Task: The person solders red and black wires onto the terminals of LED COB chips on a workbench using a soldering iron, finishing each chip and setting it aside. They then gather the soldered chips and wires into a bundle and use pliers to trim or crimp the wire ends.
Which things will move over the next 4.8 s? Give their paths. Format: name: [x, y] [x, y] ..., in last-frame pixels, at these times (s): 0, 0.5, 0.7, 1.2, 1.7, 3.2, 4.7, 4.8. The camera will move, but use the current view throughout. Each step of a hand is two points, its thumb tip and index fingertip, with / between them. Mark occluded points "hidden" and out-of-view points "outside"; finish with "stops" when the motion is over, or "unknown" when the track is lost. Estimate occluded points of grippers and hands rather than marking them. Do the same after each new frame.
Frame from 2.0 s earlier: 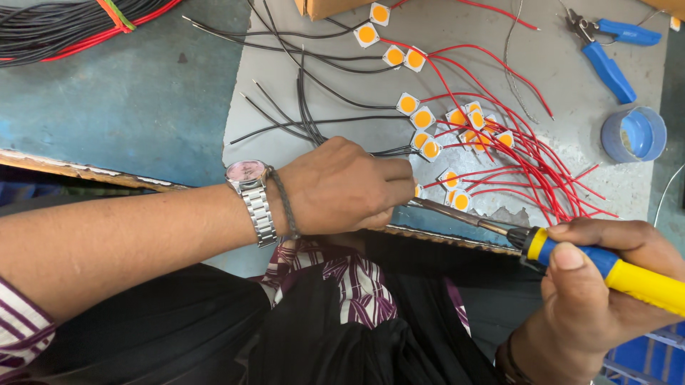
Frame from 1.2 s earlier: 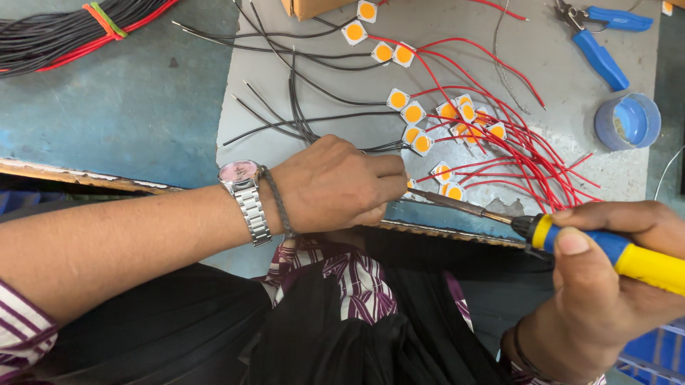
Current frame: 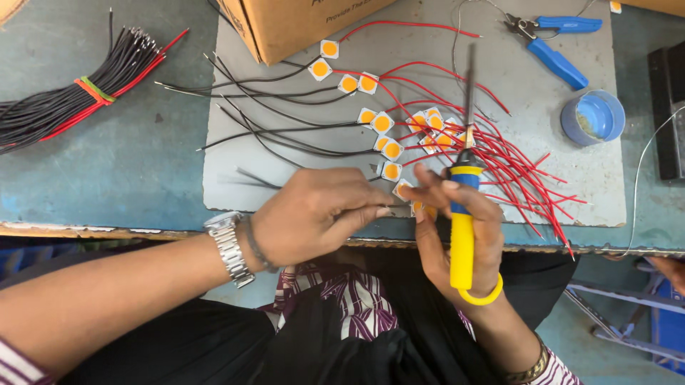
yellow and blue soldering iron: [464, 176] [463, 173] [463, 174] [569, 214] [527, 253] [530, 250] [490, 169] [491, 168]
LED chip with wire leads: [404, 190] [400, 202] [400, 202] [402, 201] [401, 202] [401, 203] [410, 165] [410, 165]
left hand: [376, 213]/[384, 199] [376, 223]/[372, 211] [381, 222]/[380, 204] [381, 214]/[388, 195] [373, 221]/[381, 201] [369, 220]/[373, 205] [406, 223]/[408, 203] [406, 221]/[408, 202]
right hand: [417, 212]/[445, 190] [407, 213]/[445, 189] [412, 214]/[444, 189] [598, 263]/[598, 221] [564, 263]/[562, 250] [589, 265]/[596, 227] [436, 217]/[474, 182] [439, 216]/[475, 182]

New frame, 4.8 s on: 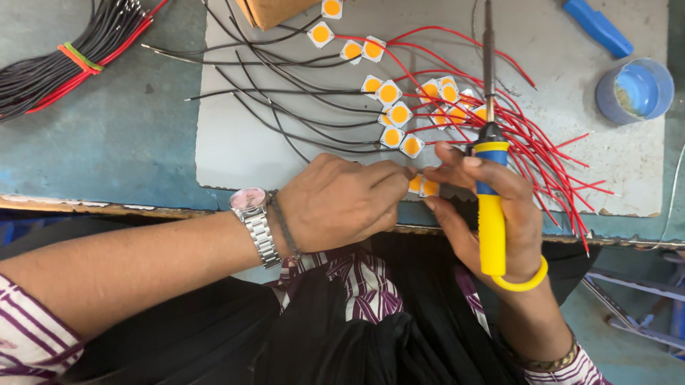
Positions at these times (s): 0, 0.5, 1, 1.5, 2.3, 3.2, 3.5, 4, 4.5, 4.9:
yellow and blue soldering iron: [490, 148] [629, 198] [550, 246] [527, 241] [531, 236] [528, 232] [521, 229] [533, 233] [522, 233] [532, 246]
left hand: [392, 206]/[394, 185] [384, 205]/[385, 185] [379, 211]/[381, 188] [378, 211]/[382, 186] [382, 213]/[380, 188] [381, 210]/[381, 185] [381, 208]/[381, 185] [381, 208]/[382, 185] [381, 210]/[381, 187] [384, 215]/[382, 191]
right hand: [431, 201]/[468, 164] [597, 233]/[633, 228] [584, 270]/[591, 264] [550, 248]/[556, 236] [547, 249]/[558, 235] [537, 245]/[549, 228] [532, 243]/[544, 223] [541, 245]/[552, 226] [529, 244]/[538, 229] [534, 259]/[547, 243]

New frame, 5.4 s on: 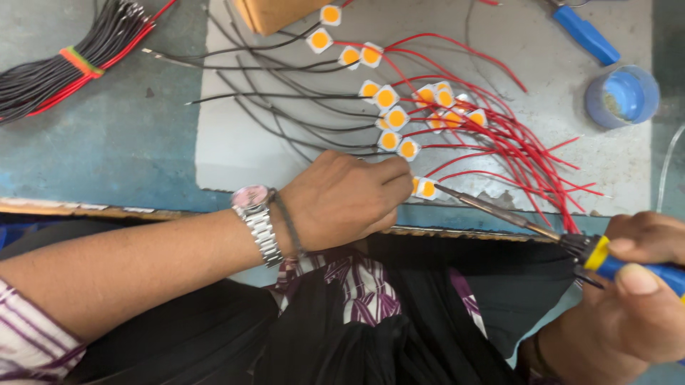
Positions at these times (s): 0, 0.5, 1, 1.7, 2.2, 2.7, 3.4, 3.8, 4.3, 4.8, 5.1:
yellow and blue soldering iron: [594, 253] [650, 281] [605, 265] hidden hidden hidden hidden hidden hidden hidden hidden
LED chip with wire leads: [415, 186] [420, 180] [421, 189] [410, 196] [378, 167] [362, 145] [362, 145] hidden hidden hidden hidden
bunch of LED chips with red and black wires: [385, 97] [385, 97] [385, 97] [385, 97] [385, 97] [385, 97] [369, 86] [361, 92] [365, 98] [365, 106] [313, 101]
left hand: [388, 207]/[389, 191] [398, 207]/[394, 194] [399, 213]/[394, 200] [383, 221]/[380, 209] [342, 183]/[339, 173] [295, 75]/[274, 38] [309, 179]/[266, 59] [270, 122]/[250, 94] [270, 106]/[269, 93] [305, 134]/[251, 121] [227, 146]/[160, 116]
right hand: [633, 280]/[620, 259] [653, 318]/[676, 288] [582, 285]/[607, 270] outside [679, 163]/[669, 159] [637, 163]/[631, 153] [583, 205]/[573, 167] [423, 139]/[410, 107] [418, 144]/[398, 107] [432, 161]/[409, 119] [440, 165]/[416, 124]

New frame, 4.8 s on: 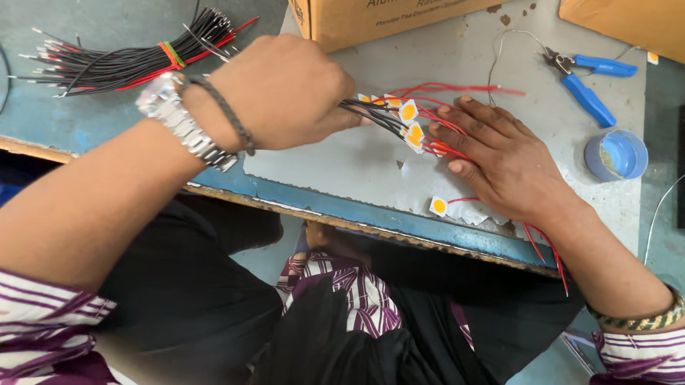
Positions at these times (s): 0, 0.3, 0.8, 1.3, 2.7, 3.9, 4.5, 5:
bunch of LED chips with red and black wires: [402, 115] [372, 100] outside hidden hidden hidden hidden hidden
bunch of LED chips with red wires: [457, 129] [457, 129] [457, 129] [457, 129] [477, 142] [459, 112] [457, 107] [447, 100]
left hand: [361, 123]/[320, 109] [319, 114]/[276, 88] outside outside [421, 206]/[462, 105] [422, 197]/[460, 95] [420, 193]/[456, 93] [421, 180]/[445, 59]
right hand: [450, 164]/[436, 130] [456, 169]/[440, 134] [455, 120]/[438, 90] [440, 111]/[425, 83] [509, 156]/[522, 135] [476, 125]/[481, 78] [482, 116]/[474, 72] [462, 111]/[475, 52]

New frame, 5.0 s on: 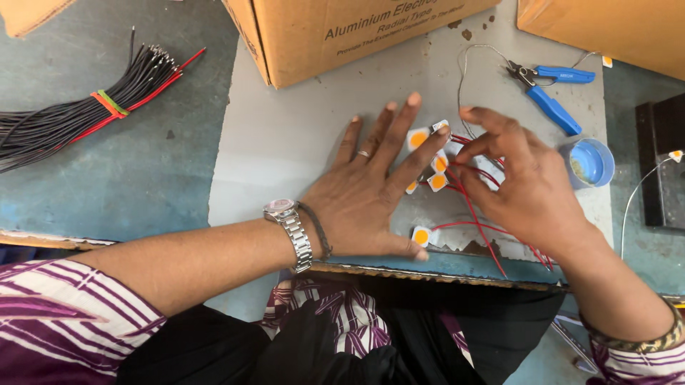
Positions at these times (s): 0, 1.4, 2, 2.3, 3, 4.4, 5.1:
LED chip with red wire: [421, 235] [421, 235] [420, 234] [415, 214] [415, 214] hidden hidden
bunch of LED chips with red wires: [442, 164] [446, 182] [452, 191] [452, 191] [450, 186] [442, 188] [442, 188]
left hand: [424, 257]/[440, 129] [405, 242]/[404, 146] [412, 267]/[407, 168] [408, 261]/[405, 167] [412, 246]/[394, 150] [480, 195]/[506, 129] [556, 207]/[583, 137]
right hand: [460, 173]/[472, 117] [495, 200]/[503, 198] [465, 225]/[471, 220] [482, 196]/[492, 178] [462, 207]/[462, 168] [482, 291]/[459, 298] [461, 285]/[447, 285]

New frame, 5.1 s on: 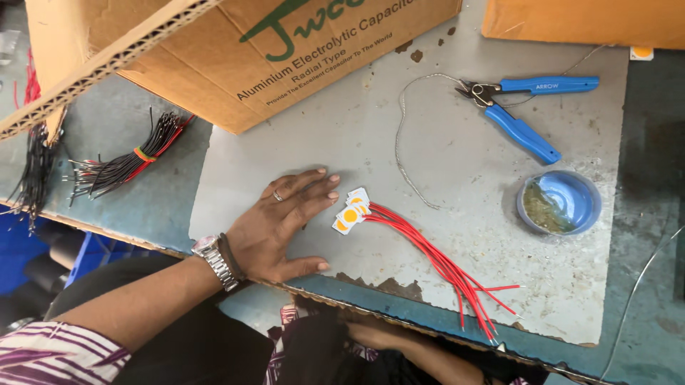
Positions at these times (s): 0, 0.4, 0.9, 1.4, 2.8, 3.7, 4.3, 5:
bunch of LED chips with red wires: [391, 219] [391, 219] [391, 219] [391, 219] [381, 234] [379, 237] [383, 241] [381, 232]
left hand: [325, 265]/[336, 195] [323, 260]/[333, 187] [217, 290]/[220, 208] [111, 294]/[85, 196] [115, 227]/[132, 183] [118, 227]/[132, 190] [120, 222]/[134, 188] [112, 237]/[124, 203]
right hand: [326, 324]/[317, 322] [331, 322]/[319, 311] [287, 344]/[283, 339] [198, 322]/[188, 301] [219, 264]/[187, 240] [216, 274]/[185, 241] [218, 268]/[190, 235] [207, 292]/[182, 257]

